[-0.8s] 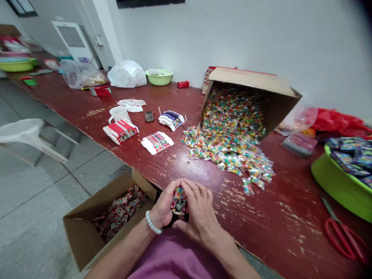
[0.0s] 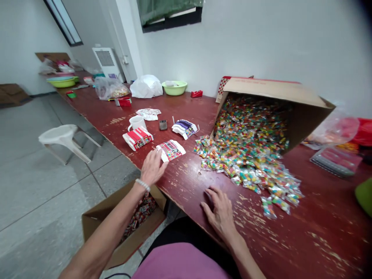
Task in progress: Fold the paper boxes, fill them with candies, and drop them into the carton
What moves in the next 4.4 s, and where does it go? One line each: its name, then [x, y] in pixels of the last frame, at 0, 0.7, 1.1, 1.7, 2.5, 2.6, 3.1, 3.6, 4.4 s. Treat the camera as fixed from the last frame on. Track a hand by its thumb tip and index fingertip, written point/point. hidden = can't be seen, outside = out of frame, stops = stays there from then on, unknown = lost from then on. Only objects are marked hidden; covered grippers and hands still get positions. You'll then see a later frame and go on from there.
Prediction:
colorful paper candy box: hidden [167, 147] [171, 148] [174, 150] [202, 200] [207, 212] [209, 223] [211, 225] [210, 223]
stack of flat colorful paper boxes: [171, 150] [183, 161] [179, 163] stops
left hand: [165, 162]/[160, 152] [183, 166]/[177, 154] [169, 149]/[167, 144] [176, 148]/[175, 145] [204, 188]/[201, 192] [213, 207]/[214, 209] [221, 231]/[223, 233] [216, 203]/[226, 231] [230, 243]/[222, 234]
right hand: [206, 202]/[206, 191] [206, 201]/[205, 191] [206, 201]/[204, 191] [206, 201]/[205, 190] [216, 192]/[214, 185] [219, 195]/[213, 192] [221, 211]/[215, 196] [218, 220]/[216, 210] [219, 219]/[218, 207]

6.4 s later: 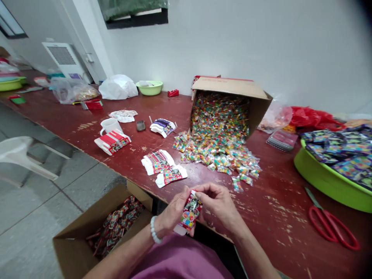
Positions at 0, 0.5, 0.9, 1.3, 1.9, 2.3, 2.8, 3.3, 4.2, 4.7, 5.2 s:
colorful paper candy box: [191, 211] [190, 210] [184, 207] [184, 189] [193, 206] [193, 206] [194, 206] [188, 207] [186, 208] [179, 202] [152, 208]
small clear candy packet: [237, 184] [237, 184] [236, 183] [220, 182] [206, 197] [209, 191] hidden hidden hidden hidden hidden
right hand: [193, 192]/[192, 195] [198, 197]/[194, 197] [235, 185]/[238, 185] [222, 185]/[222, 184] [210, 196]/[205, 188] [215, 191]/[214, 184] [209, 190]/[205, 189] [196, 197]/[196, 191] [191, 191]/[190, 195] [178, 214]/[181, 187] [159, 212]/[165, 182]

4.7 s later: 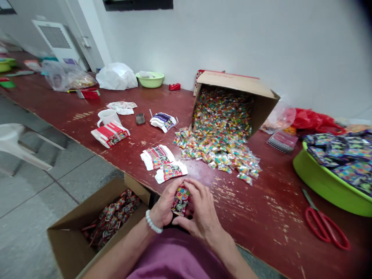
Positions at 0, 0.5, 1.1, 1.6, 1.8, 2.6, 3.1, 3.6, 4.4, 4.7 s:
colorful paper candy box: [181, 200] [152, 204] hidden hidden hidden hidden hidden hidden hidden hidden
colorful paper candy box: [171, 170] [171, 170] [172, 168] [171, 192] [175, 207] [179, 196] [186, 198] [183, 208] [184, 205] [185, 205]
left hand: [185, 181]/[189, 182] [155, 188]/[158, 186] [150, 176]/[152, 168] [171, 181]/[175, 185] [174, 203]/[193, 212] [188, 193]/[192, 195] [187, 195]/[183, 180] [186, 194]/[187, 187] [184, 185]/[195, 186] [186, 187]/[194, 183]
right hand: [179, 211]/[183, 185] [159, 209]/[166, 178] [185, 168]/[184, 165] [187, 175]/[182, 177] [184, 179]/[178, 182] [187, 188]/[182, 188] [195, 187]/[192, 184] [191, 192]/[191, 190] [191, 188]/[189, 191] [193, 189]/[191, 194]

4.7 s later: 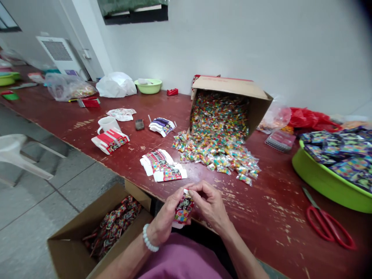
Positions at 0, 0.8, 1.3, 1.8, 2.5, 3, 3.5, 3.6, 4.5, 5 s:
colorful paper candy box: [184, 208] [184, 214] [193, 199] [184, 196] [188, 202] [187, 206] [181, 208] [182, 209] stops
small clear candy packet: [244, 179] [244, 179] [244, 179] [235, 180] [202, 200] hidden hidden hidden hidden hidden
left hand: [184, 189]/[192, 185] [185, 190]/[196, 191] [195, 196]/[196, 187] [188, 191]/[184, 180] [187, 205]/[184, 191] [192, 213]/[197, 193] [184, 190]/[192, 194] [186, 191]/[192, 194] [185, 190]/[195, 192] [185, 190]/[196, 206]
right hand: [191, 191]/[189, 196] [191, 199]/[186, 201] [222, 178]/[220, 174] [232, 182]/[233, 182] [206, 200]/[201, 200] [198, 195]/[192, 192] [192, 198]/[189, 201] [190, 197]/[191, 195] [185, 200]/[187, 200] [183, 197]/[185, 200]

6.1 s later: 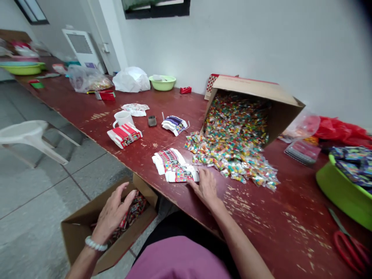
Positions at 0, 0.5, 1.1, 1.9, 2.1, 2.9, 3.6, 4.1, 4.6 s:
colorful paper candy box: [182, 175] [182, 186] [191, 207] [194, 216] [193, 217] [200, 218] [203, 206] [201, 216] [199, 215]
left hand: [136, 190]/[133, 184] [172, 183]/[172, 174] [199, 221]/[203, 218] [201, 223]/[209, 227] [205, 232]/[207, 228] [213, 237]/[212, 223] [208, 207]/[197, 182] [205, 200]/[203, 199] [202, 200]/[200, 199]
right hand: [189, 180]/[195, 170] [196, 183]/[196, 186] [203, 192]/[197, 179] [206, 213]/[204, 213] [209, 220]/[205, 215] [214, 231]/[206, 186] [213, 197]/[213, 186] [209, 197]/[208, 197] [207, 199]/[208, 200]

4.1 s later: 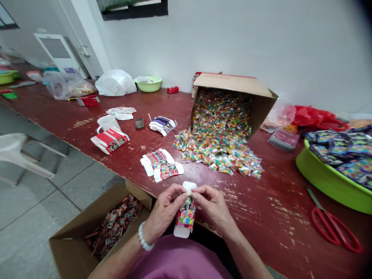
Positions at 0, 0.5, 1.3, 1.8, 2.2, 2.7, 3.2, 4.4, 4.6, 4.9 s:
colorful paper candy box: [186, 212] [184, 211] [181, 210] [183, 211] [185, 212] [182, 211] [177, 215] [192, 209] [191, 209] [190, 205]
left hand: [188, 196]/[188, 196] [186, 196]/[184, 196] [181, 188]/[194, 194] [183, 191]/[194, 206] [186, 195]/[197, 191] [187, 192]/[194, 188] [183, 205]/[181, 195] [199, 220]/[198, 201] [200, 219]/[200, 199] [199, 214]/[198, 195]
right hand: [192, 193]/[193, 193] [190, 195]/[193, 196] [189, 197]/[188, 200] [188, 194]/[190, 197] [191, 196]/[191, 201] [190, 200]/[185, 202] [218, 167]/[215, 160] [199, 185]/[202, 188] stops

